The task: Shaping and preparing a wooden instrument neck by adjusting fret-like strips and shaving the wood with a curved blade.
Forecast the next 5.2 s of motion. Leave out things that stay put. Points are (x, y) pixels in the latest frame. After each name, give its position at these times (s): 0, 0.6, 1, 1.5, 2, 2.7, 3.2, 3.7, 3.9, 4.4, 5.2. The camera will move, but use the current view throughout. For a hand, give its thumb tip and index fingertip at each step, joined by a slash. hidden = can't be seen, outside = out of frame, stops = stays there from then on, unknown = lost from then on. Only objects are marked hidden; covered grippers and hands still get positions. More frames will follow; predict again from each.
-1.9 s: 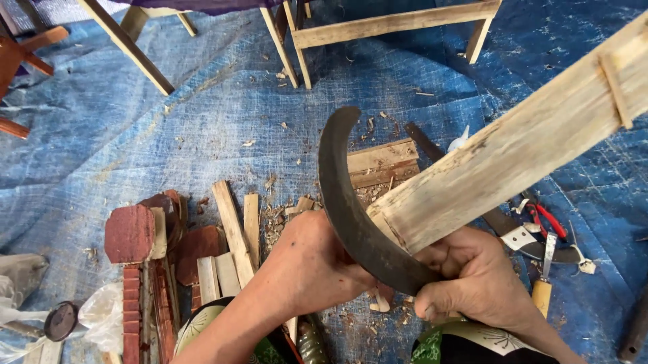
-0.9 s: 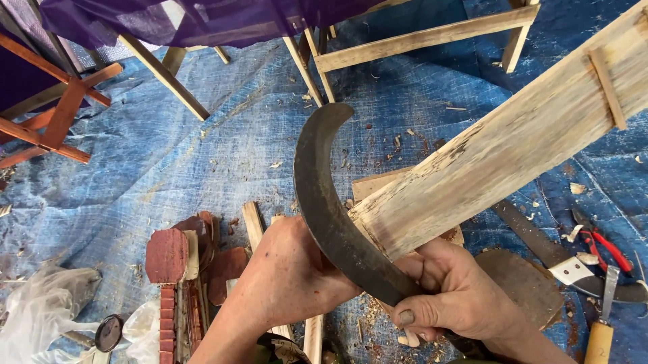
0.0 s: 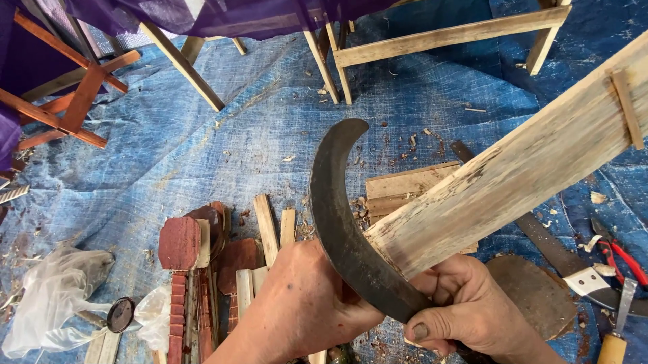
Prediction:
pale wooden instrument neck with frets: (532, 160) (538, 166) (534, 157) (535, 163) (550, 167) (528, 178) (543, 168) (544, 180) (548, 189) (550, 192) (526, 190)
left hand: (375, 301)/(364, 301) (382, 311)/(374, 304) (385, 312)/(374, 301) (384, 293)/(371, 273) (381, 290)/(369, 274) (381, 310)/(371, 307) (386, 304)/(380, 294) (375, 290)/(366, 285) (378, 292)/(372, 289) (373, 296)/(374, 281) (385, 312)/(375, 273)
right hand: (413, 330)/(394, 285) (411, 336)/(392, 283) (410, 334)/(394, 282) (413, 325)/(396, 277) (414, 324)/(403, 293) (412, 332)/(390, 291) (412, 326)/(397, 284) (411, 326)/(397, 300) (412, 324)/(389, 285) (414, 322)/(398, 295) (413, 327)/(389, 288)

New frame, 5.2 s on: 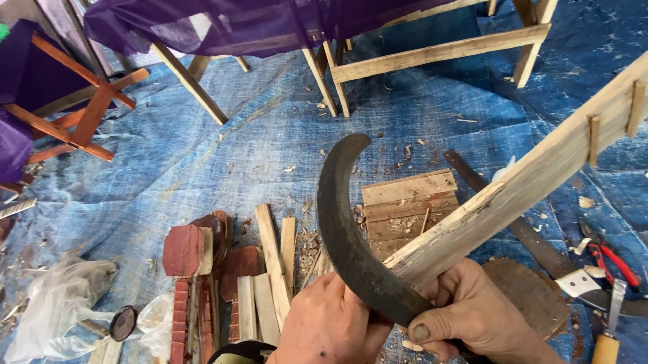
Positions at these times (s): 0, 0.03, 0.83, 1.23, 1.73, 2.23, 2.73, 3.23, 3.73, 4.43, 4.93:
dark curved sickle blade: (348, 255) (347, 255) (343, 241) (345, 241) (345, 244) (348, 237) (349, 239) (349, 240) (347, 242) (336, 258) (337, 226)
pale wooden instrument neck with frets: (518, 192) (517, 192) (537, 187) (534, 185) (525, 183) (535, 189) (537, 193) (536, 192) (542, 195) (502, 182) (496, 147)
left hand: (386, 315)/(375, 277) (386, 314)/(375, 276) (371, 292)/(372, 284) (372, 295)/(375, 285) (373, 301)/(380, 284) (377, 291)/(377, 287) (377, 291)/(373, 287) (375, 292)/(374, 290) (372, 300)/(373, 286) (383, 320)/(375, 288) (372, 301)/(373, 277)
right hand: (412, 329)/(389, 291) (412, 328)/(390, 291) (415, 319)/(389, 277) (416, 318)/(395, 290) (416, 323)/(391, 287) (415, 318)/(389, 284) (415, 319)/(388, 275) (416, 318)/(389, 278) (417, 324)/(390, 280) (410, 325)/(386, 298) (406, 314)/(396, 283)

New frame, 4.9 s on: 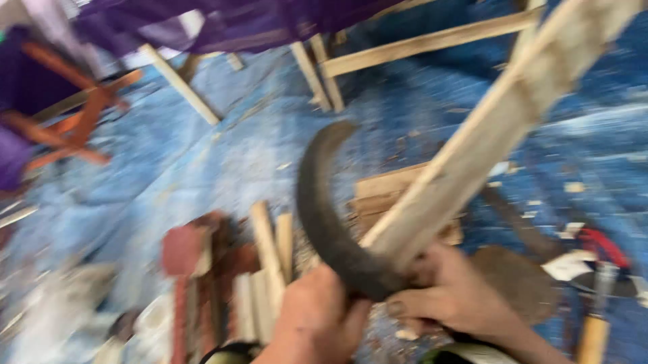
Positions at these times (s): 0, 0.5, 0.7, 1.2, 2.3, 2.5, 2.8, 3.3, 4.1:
dark curved sickle blade: (325, 233) (413, 203) (541, 187) (485, 258) (413, 216) (384, 212) (393, 214) (390, 215) (388, 212)
pale wooden instrument neck with frets: (476, 154) (386, 114) (344, 96) (252, 182) (346, 232) (342, 225) (342, 236) (340, 245) (337, 237)
left hand: (361, 306)/(361, 282) (369, 205)/(368, 197) (379, 182)/(376, 173) (375, 187)/(379, 183) (381, 215)/(429, 226) (387, 220)/(422, 227) (393, 230)/(422, 238) (360, 237)/(410, 239) (391, 240)/(413, 222)
right hand: (392, 317)/(383, 287) (459, 271)/(429, 233) (550, 242)/(509, 242) (513, 236)/(449, 200) (455, 308)/(440, 179) (430, 311)/(424, 196) (438, 305)/(429, 210) (450, 305)/(435, 249) (445, 300)/(433, 228)

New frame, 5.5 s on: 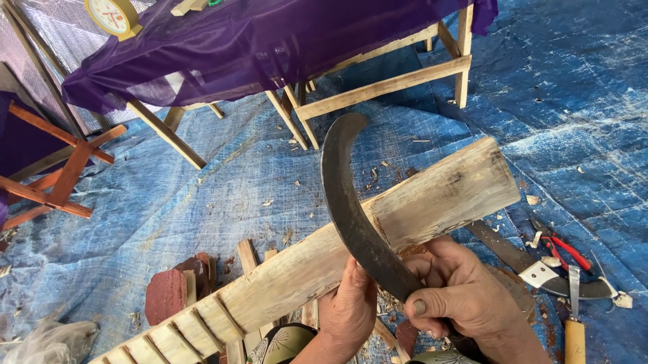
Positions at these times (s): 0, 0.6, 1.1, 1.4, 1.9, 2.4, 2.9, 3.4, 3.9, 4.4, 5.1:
dark curved sickle blade: (354, 229) (345, 236) (343, 230) (341, 229) (341, 231) (343, 230) (348, 226) (341, 229) (347, 226) (351, 227) (353, 222)
pale wooden instrument neck with frets: (309, 267) (313, 286) (303, 281) (302, 283) (306, 284) (307, 302) (309, 302) (308, 299) (313, 306) (329, 312) (330, 305)
left hand: (361, 265)/(377, 244) (362, 283)/(373, 264) (356, 273)/(370, 253) (355, 275)/(370, 257) (354, 276)/(369, 262) (365, 287)/(375, 267) (367, 281)/(387, 265) (364, 280)/(383, 266) (366, 288)/(379, 274) (385, 292)/(394, 280) (372, 290)/(370, 276)
right hand: (414, 304)/(414, 268) (412, 309)/(428, 280) (410, 302)/(416, 273) (410, 301)/(412, 269) (409, 301)/(396, 266) (407, 301)/(415, 274) (410, 297)/(397, 252) (409, 300)/(407, 272) (416, 300)/(390, 249) (417, 299)/(389, 251) (426, 297)/(395, 248)

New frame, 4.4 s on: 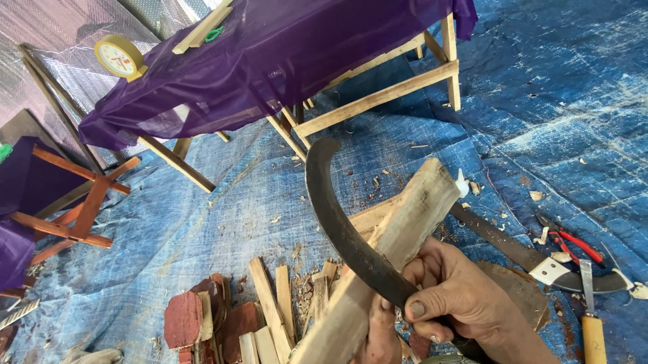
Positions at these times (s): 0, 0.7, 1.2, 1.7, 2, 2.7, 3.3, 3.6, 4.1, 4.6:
dark curved sickle blade: (341, 240) (341, 235) (347, 234) (384, 237) (455, 231) (402, 251) (394, 259) (377, 267) (354, 272) (352, 271)
pale wooden instrument neck with frets: (339, 324) (339, 317) (312, 311) (262, 302) (224, 212) (391, 177) (454, 232) (443, 219) (450, 205) (449, 208)
left hand: (393, 300)/(402, 286) (379, 298)/(377, 284) unknown
right hand: (410, 307)/(383, 260) (416, 304)/(387, 257) (415, 296)/(389, 258) (441, 263)/(411, 254) (479, 273)/(429, 240) (442, 285)/(421, 280) (426, 291)/(406, 277) (414, 322)/(393, 284) (397, 331)/(380, 266) (397, 329)/(380, 276)

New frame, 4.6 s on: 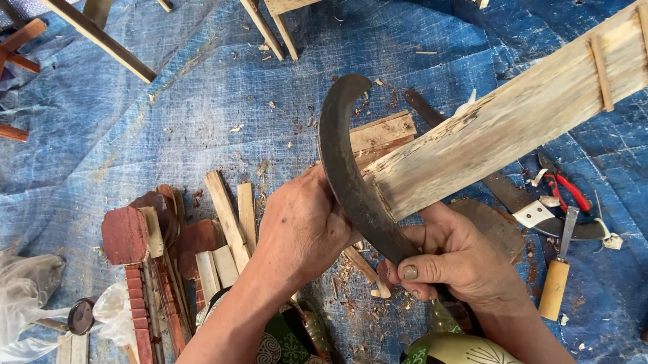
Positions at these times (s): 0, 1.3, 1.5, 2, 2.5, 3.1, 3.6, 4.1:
dark curved sickle blade: (350, 194) (346, 198) (345, 206) (340, 211) (352, 191) (351, 194) (347, 201) (347, 208)
pale wooden instrument neck with frets: (506, 123) (520, 130) (520, 131) (512, 135) (504, 113) (520, 131) (530, 142) (517, 136)
left hand: (360, 209)/(348, 198) (354, 209)/(351, 210) (357, 223)/(347, 233) (355, 251)/(357, 221) (367, 242)/(366, 221) (367, 234)/(361, 222) (368, 250)/(363, 244) (380, 266)/(380, 231)
right hand: (403, 266)/(383, 202) (409, 271)/(387, 229) (407, 282)/(398, 261) (405, 287)/(385, 249) (410, 265)/(397, 232) (415, 271)/(403, 236) (415, 275)/(395, 255) (413, 270)/(400, 250)

